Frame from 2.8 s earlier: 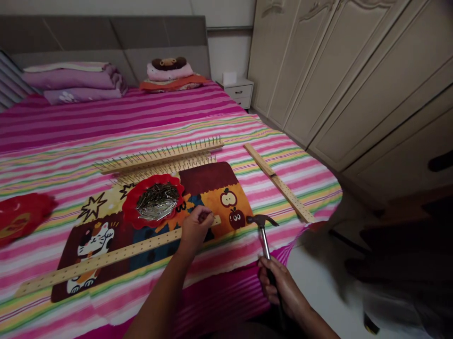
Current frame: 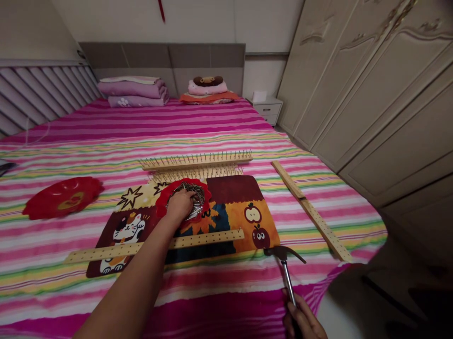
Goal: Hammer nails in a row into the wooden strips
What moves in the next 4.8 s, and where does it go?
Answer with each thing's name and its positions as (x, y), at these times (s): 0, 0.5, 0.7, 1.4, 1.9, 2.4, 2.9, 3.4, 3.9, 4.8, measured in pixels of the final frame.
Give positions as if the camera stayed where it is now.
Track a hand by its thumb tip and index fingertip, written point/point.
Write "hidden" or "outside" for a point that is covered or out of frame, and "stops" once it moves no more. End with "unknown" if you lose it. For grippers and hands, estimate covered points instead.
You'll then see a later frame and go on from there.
claw hammer with black grip: hidden hidden hidden (289, 286) (290, 290) (291, 291) (289, 293) (268, 263) (287, 285) (289, 287)
small metal nail: hidden hidden hidden (193, 195) (229, 227) (232, 228) (232, 230) (231, 231) hidden hidden
left hand: (190, 198)/(195, 194) (193, 199)/(197, 198) (198, 199)/(199, 200) (196, 200)/(196, 196) (231, 228)/(228, 227) (231, 229)/(230, 229) (230, 231)/(232, 232) (230, 232)/(232, 234) (229, 232)/(232, 232) (191, 205)/(192, 209)

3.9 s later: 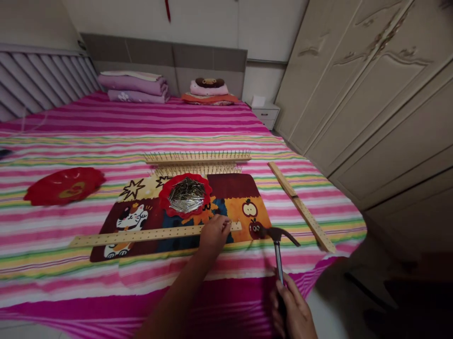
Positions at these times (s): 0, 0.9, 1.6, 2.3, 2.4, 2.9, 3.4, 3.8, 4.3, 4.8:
claw hammer with black grip: (280, 269) (281, 273) (282, 276) (283, 276) (283, 276) (280, 271) (257, 244) (273, 247) (281, 265) (281, 265)
small metal nail: hidden hidden (189, 194) (225, 217) (225, 218) (227, 220) (226, 223) (226, 224) hidden hidden
left hand: (228, 223)/(231, 223) (193, 198)/(194, 201) (192, 198)/(189, 193) (229, 217)/(223, 216) (228, 218)/(223, 216) (227, 220)/(225, 220) (226, 222)/(226, 223) (225, 224)/(227, 225) (183, 204)/(183, 206) (193, 205)/(193, 203)
right hand: (278, 278)/(273, 268) (280, 278)/(273, 272) (280, 279)/(272, 274) (280, 279)/(272, 274) (280, 279)/(273, 274) (280, 277)/(271, 269) (259, 252)/(251, 231) (274, 257)/(271, 241) (279, 270)/(277, 261) (280, 269)/(276, 262)

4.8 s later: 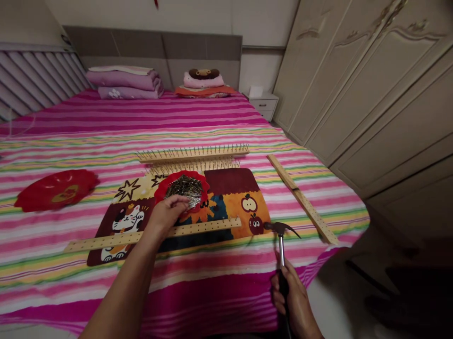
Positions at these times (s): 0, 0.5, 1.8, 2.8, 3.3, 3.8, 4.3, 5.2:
claw hammer with black grip: (282, 260) (282, 261) (247, 244) (283, 258) stops
small metal nail: (188, 201) (214, 213) (216, 222) hidden hidden hidden hidden hidden
small metal nail: hidden hidden hidden hidden hidden hidden (203, 223) (210, 217)
left hand: (189, 204)/(189, 202) (216, 215)/(214, 213) (215, 221)/(217, 224) (174, 202)/(174, 204) (186, 194)/(187, 193) (186, 194)/(187, 196) (203, 225)/(202, 227) (205, 222)/(207, 225)
right hand: (280, 264)/(277, 256) (280, 263)/(275, 253) (252, 255)/(243, 239) (280, 262)/(275, 259) (281, 262)/(275, 254) stops

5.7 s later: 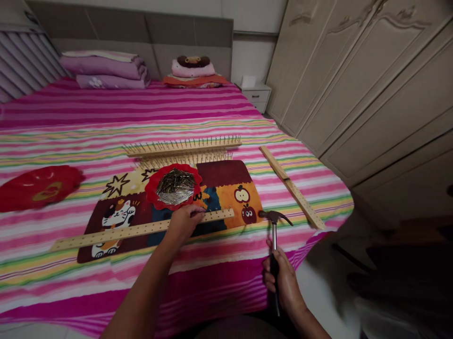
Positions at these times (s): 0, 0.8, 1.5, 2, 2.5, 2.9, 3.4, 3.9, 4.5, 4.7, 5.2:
claw hammer with black grip: (275, 247) (230, 230) (270, 240) (270, 240) (270, 241) (270, 241) (270, 241) (271, 242) (271, 242) (268, 241) (219, 230)
small metal nail: hidden hidden hidden hidden hidden (180, 191) (171, 190) (193, 210) (198, 214) stops
left hand: (203, 214)/(205, 213) (205, 214)/(206, 219) (179, 205)/(182, 204) (184, 191)/(185, 190) (185, 193)/(187, 195) (182, 192)/(181, 191) (172, 191)/(171, 190) (193, 210)/(191, 208) (197, 214)/(198, 214) (198, 215)/(199, 217) (197, 216)/(199, 219)
right hand: (272, 249)/(267, 240) (235, 243)/(226, 228) (268, 244)/(263, 238) (269, 242)/(262, 235) (269, 242)/(262, 236) (269, 242)/(262, 236) (269, 242)/(262, 236) (269, 242)/(262, 236) (268, 242)/(261, 238) (266, 245)/(259, 240) (224, 240)/(215, 233)

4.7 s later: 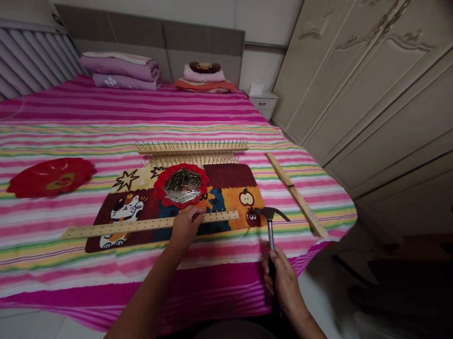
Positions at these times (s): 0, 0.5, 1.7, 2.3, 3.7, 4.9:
claw hammer with black grip: (272, 244) (226, 228) (273, 243) (272, 244) (218, 231) (270, 242)
left hand: (204, 214)/(205, 215) (203, 215)/(205, 217) (188, 195)/(184, 197) (199, 212)/(195, 211) (196, 216)/(196, 219) (180, 192)/(181, 193)
right hand: (270, 247)/(262, 242) (231, 238)/(222, 232) (271, 245)/(263, 241) (271, 244)/(263, 241) (223, 238)/(215, 234) (270, 243)/(262, 240)

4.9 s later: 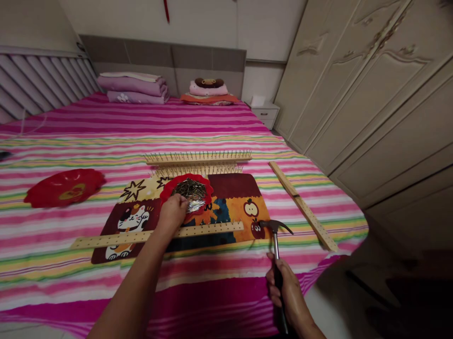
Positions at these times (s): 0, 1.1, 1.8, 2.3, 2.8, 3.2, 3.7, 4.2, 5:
claw hammer with black grip: (277, 256) (277, 257) (230, 249) (248, 242) (277, 255) (277, 256) (276, 257) (277, 257) (257, 250)
small metal nail: (188, 201) (193, 226) (195, 226) (194, 226) hidden hidden hidden hidden hidden
small metal nail: hidden hidden hidden hidden hidden hidden (181, 214) (184, 223) (185, 228)
left hand: (186, 202)/(187, 203) (194, 225)/(193, 227) (193, 228)/(194, 228) (193, 229)/(195, 228) (184, 207)/(186, 209) (187, 205)/(188, 209) (181, 216)/(181, 211) (187, 225)/(183, 222) (185, 227)/(184, 232)
right hand: (277, 257)/(268, 254) (276, 257)/(268, 254) (235, 259)/(226, 252) (250, 253)/(243, 244) (276, 257)/(268, 254) (276, 257)/(268, 254) (276, 256)/(268, 253) (275, 257)/(268, 253) (257, 258)/(248, 252)

